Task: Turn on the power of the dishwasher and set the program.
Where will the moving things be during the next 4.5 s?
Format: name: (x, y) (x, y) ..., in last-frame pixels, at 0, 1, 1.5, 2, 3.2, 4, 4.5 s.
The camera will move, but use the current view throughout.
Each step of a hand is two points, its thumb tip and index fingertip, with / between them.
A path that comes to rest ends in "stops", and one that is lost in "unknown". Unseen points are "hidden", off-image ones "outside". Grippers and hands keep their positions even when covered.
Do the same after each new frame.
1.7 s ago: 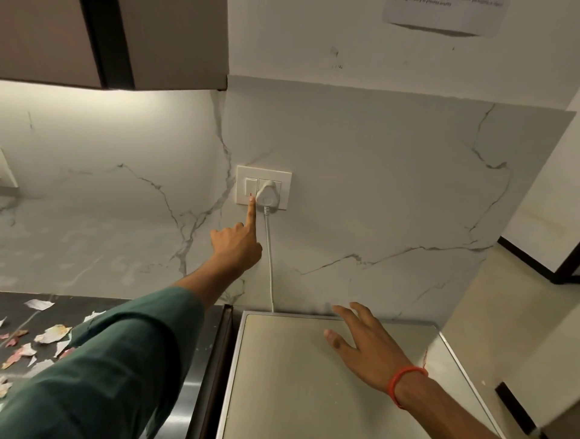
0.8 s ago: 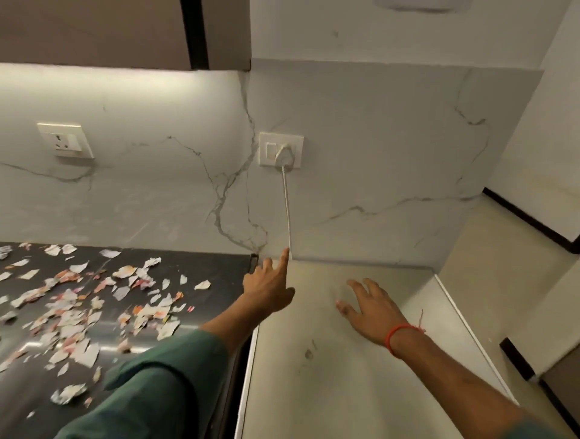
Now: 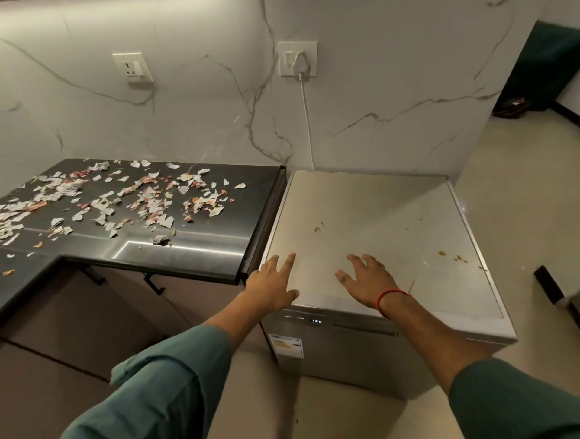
left hand: (298, 291)/(292, 250) (273, 369)/(263, 336) (289, 346)/(278, 331) (290, 331)/(286, 333) (283, 325)/(277, 326) (294, 344)/(294, 344) (299, 340)/(297, 339)
right hand: (339, 270)/(350, 255) (310, 353)/(327, 334) (307, 377)/(322, 364) (317, 380)/(331, 370) (314, 373)/(328, 363) stops

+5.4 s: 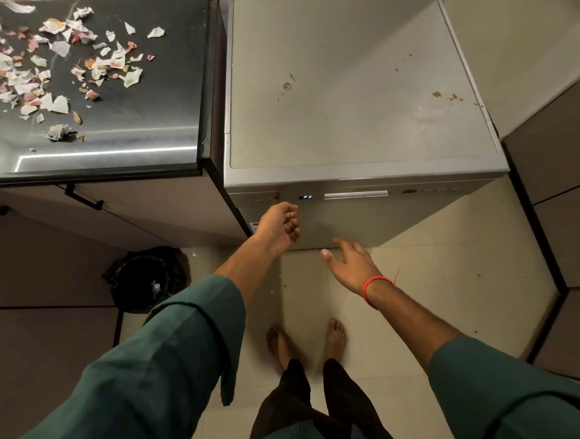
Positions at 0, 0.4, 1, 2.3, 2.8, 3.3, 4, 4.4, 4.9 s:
left hand: (295, 213)/(293, 215) (294, 209)/(292, 211) (321, 216)/(307, 205) (393, 220)/(371, 218) (388, 224)/(365, 221) (388, 216)/(367, 213) (371, 233)/(342, 221) (361, 233)/(333, 203) (336, 217)/(311, 180)
right hand: (325, 250)/(335, 238) (327, 251)/(337, 240) (339, 244)/(349, 231) (428, 212)/(441, 193) (427, 207)/(439, 191) (431, 205)/(447, 187) (413, 205)/(436, 196) (398, 207)/(419, 189) (373, 197)/(372, 186)

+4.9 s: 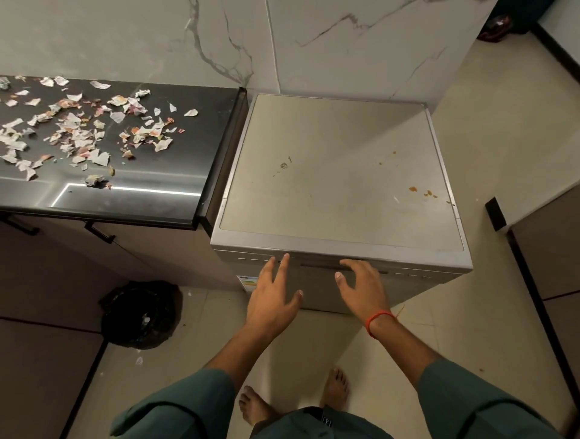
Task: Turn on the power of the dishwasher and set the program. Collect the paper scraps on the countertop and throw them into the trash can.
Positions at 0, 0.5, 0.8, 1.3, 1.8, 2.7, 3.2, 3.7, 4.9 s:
bunch of torn paper scraps: (107, 132) (107, 132) (107, 132) (107, 132) (107, 132) (107, 132) (107, 132) (107, 132) (109, 146)
left hand: (300, 288)/(283, 251) (254, 276)/(233, 239) (204, 275)/(179, 240) (152, 267)/(124, 237) (99, 241)/(64, 215) (102, 190)/(79, 165) (112, 166)/(85, 144) (95, 149)/(80, 137) (105, 153)/(84, 136)
right hand: (338, 274)/(341, 263) (289, 261)/(292, 240) (244, 260)/(250, 231) (192, 244)/(197, 208) (142, 212)/(146, 181) (131, 182)/(139, 165) (126, 174)/(139, 157) (142, 151)/(156, 135) (143, 115)/(152, 117)

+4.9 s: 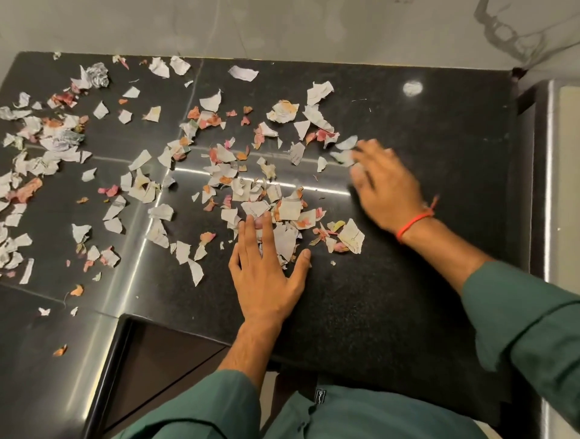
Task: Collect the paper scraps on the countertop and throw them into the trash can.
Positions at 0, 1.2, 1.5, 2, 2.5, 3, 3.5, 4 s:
bunch of torn paper scraps: (281, 204) (278, 221) (281, 218) (272, 210) (281, 218) stops
right hand: (357, 166)/(354, 153) (281, 202)/(275, 210) (301, 99)/(299, 103) (236, 163)/(238, 171) (252, 126)/(258, 151) (207, 164)/(216, 176) (285, 153)/(278, 152) (271, 184)/(263, 186)

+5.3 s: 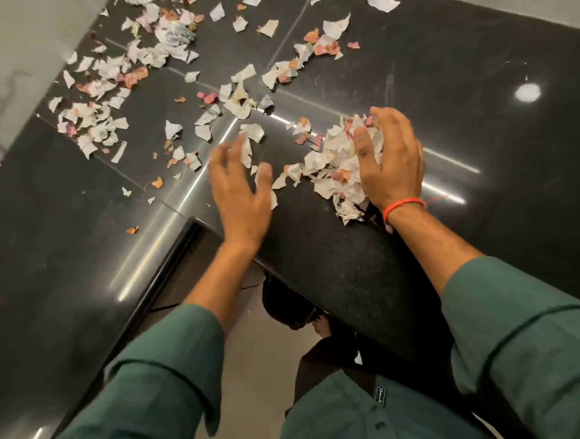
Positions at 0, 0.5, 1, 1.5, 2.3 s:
left hand: (264, 164)/(243, 137) (329, 158)/(322, 123) (330, 112)/(319, 88) (322, 102)/(312, 82) (307, 174)/(293, 151)
right hand: (364, 127)/(374, 110) (361, 127)/(370, 111) (360, 128)/(370, 112) (357, 128)/(367, 115) (351, 132)/(364, 118)

